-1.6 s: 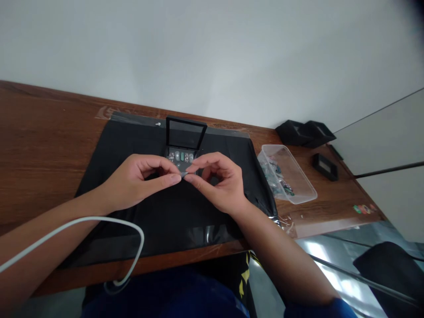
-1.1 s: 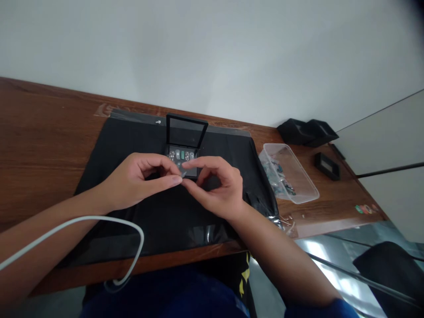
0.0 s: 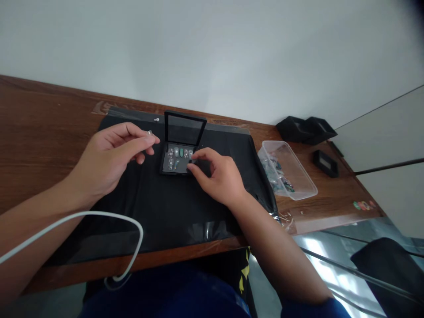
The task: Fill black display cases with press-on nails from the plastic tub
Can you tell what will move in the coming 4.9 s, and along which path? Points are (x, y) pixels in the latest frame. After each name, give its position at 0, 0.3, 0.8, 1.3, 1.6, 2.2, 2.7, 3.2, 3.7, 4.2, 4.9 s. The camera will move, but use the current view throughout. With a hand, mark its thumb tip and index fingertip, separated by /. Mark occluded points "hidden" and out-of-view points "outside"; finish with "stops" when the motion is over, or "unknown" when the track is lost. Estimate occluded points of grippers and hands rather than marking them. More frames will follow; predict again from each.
gray-green press-on nail: (189, 163) (186, 163) (185, 163) (183, 165) (184, 169) (181, 166) (183, 166) (185, 166) (179, 168) (179, 169) (182, 168)
silver glitter press-on nail: (150, 133) (151, 133) (152, 134) (152, 135) (155, 137) (155, 137) (156, 138) (155, 136) (152, 134) (152, 135) (157, 139)
left hand: (160, 142)/(148, 144) (160, 143)/(148, 144) (161, 143)/(152, 143) (161, 143)/(151, 145) (164, 144)/(154, 146) (161, 146)/(153, 146) (163, 146)/(155, 146) (165, 142)/(154, 145) (159, 143)/(152, 141) (160, 143)/(153, 142) (165, 147)/(157, 148)
right hand: (189, 165)/(189, 159) (185, 164)/(189, 162) (187, 167)/(184, 160) (185, 166)/(184, 159) (185, 166)/(185, 159) (184, 175)/(179, 164) (192, 168)/(180, 166) (195, 166)/(183, 156) (192, 174)/(175, 164) (184, 169)/(171, 162) (188, 169)/(178, 160)

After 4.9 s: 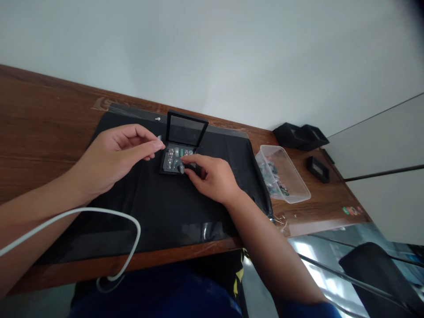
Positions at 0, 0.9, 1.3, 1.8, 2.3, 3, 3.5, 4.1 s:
silver glitter press-on nail: (160, 138) (169, 149) (175, 160) (179, 163) (179, 166) (187, 166) stops
left hand: (167, 147)/(158, 147) (172, 155)/(165, 157) (178, 160)/(171, 158) (183, 168)/(178, 164) (186, 165)/(179, 168) (165, 140)/(160, 142) (164, 139)/(160, 143) (165, 142)/(157, 147)
right hand: (188, 169)/(177, 160) (182, 169)/(176, 155) (185, 165)/(183, 150) (180, 172)/(172, 160) (178, 174)/(177, 150) (189, 171)/(186, 154) (188, 170)/(187, 140) (200, 154)/(207, 154)

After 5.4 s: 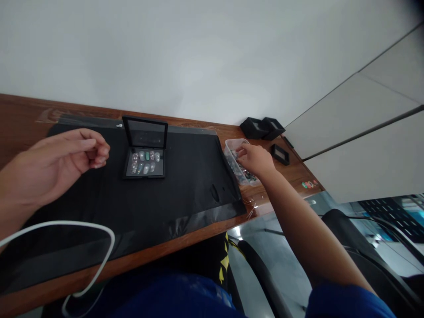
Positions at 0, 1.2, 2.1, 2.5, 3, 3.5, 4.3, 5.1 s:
dark shiny press-on nail: hidden (247, 146) (159, 165) (154, 167) stops
left hand: (101, 143)/(100, 146) (105, 146)/(110, 148) (115, 150)/(107, 156) (116, 149)/(111, 154) (116, 151)/(115, 152) (117, 150)/(116, 151) (121, 150)/(113, 150) (132, 179)/(109, 121)
right hand: (242, 160)/(236, 153) (247, 147)/(254, 141) (169, 159)/(163, 157) (164, 162)/(158, 160) (163, 160)/(163, 155) (162, 172)/(162, 164) (163, 170)/(156, 161) (143, 167)/(166, 115)

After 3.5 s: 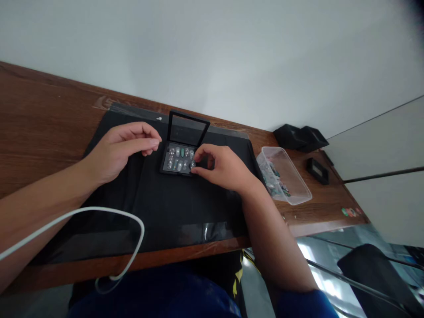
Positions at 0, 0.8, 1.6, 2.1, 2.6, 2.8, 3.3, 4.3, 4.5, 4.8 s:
black hinged display case: (181, 153) (181, 153) (181, 153) (180, 154) (178, 157) (177, 161) (177, 162) (180, 166) (179, 166) (175, 157)
left hand: (160, 145)/(158, 144) (164, 145)/(156, 144) (165, 173)/(150, 114) (174, 179)/(157, 116) (174, 179)/(167, 127) (173, 181)/(172, 140) (167, 178)/(169, 142) unknown
right hand: (194, 171)/(195, 163) (195, 169)/(189, 159) (179, 164)/(206, 113) (183, 181)/(197, 117) (189, 160)/(190, 134) (185, 167)/(186, 162) (182, 181)/(187, 184) (186, 181)/(192, 180) (195, 157)/(206, 145) (177, 178)/(188, 155)

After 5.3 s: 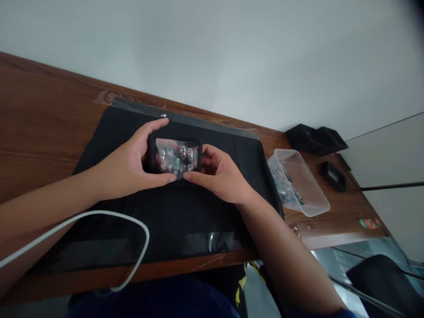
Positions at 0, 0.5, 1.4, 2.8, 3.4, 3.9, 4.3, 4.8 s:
black hinged display case: (176, 156) (175, 154) (171, 157) (165, 162) (165, 159) (176, 159) (180, 165) (187, 156)
left hand: (176, 174)/(168, 121) (177, 170)/(166, 122) (179, 161)/(172, 135) (171, 181)/(180, 162) (169, 175)/(182, 156) (176, 180)/(189, 161) (166, 172)/(200, 163) (170, 159)/(199, 157)
right hand: (174, 182)/(189, 161) (173, 179)/(189, 157) (170, 183)/(186, 163) (167, 186)/(179, 167) (169, 184)/(180, 167) (183, 165)/(190, 154) (193, 165)/(194, 161) (196, 158)/(200, 156)

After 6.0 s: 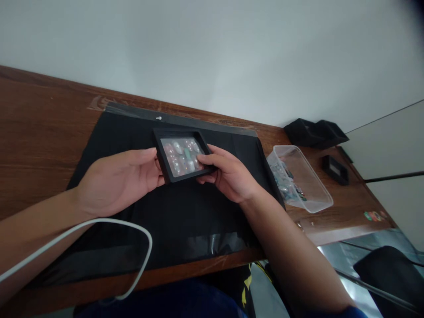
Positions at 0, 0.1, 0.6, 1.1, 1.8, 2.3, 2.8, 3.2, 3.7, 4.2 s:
black hinged display case: (182, 155) (184, 153) (188, 148) (186, 155) (183, 154) (185, 152) (186, 152) (184, 158) (179, 159) (173, 155)
left hand: (162, 148)/(187, 145) (161, 146)/(186, 143) (154, 141)/(186, 147) (165, 151)/(185, 149) (159, 146)/(177, 140) (158, 140)/(177, 140) unknown
right hand: (191, 158)/(201, 159) (192, 157)/(202, 160) (194, 154)/(205, 155) (195, 154)/(205, 155) (192, 157)/(203, 157) (193, 157)/(203, 155) (191, 154)/(200, 150) (189, 156)/(196, 150) (186, 169)/(192, 151) (183, 176)/(190, 150)

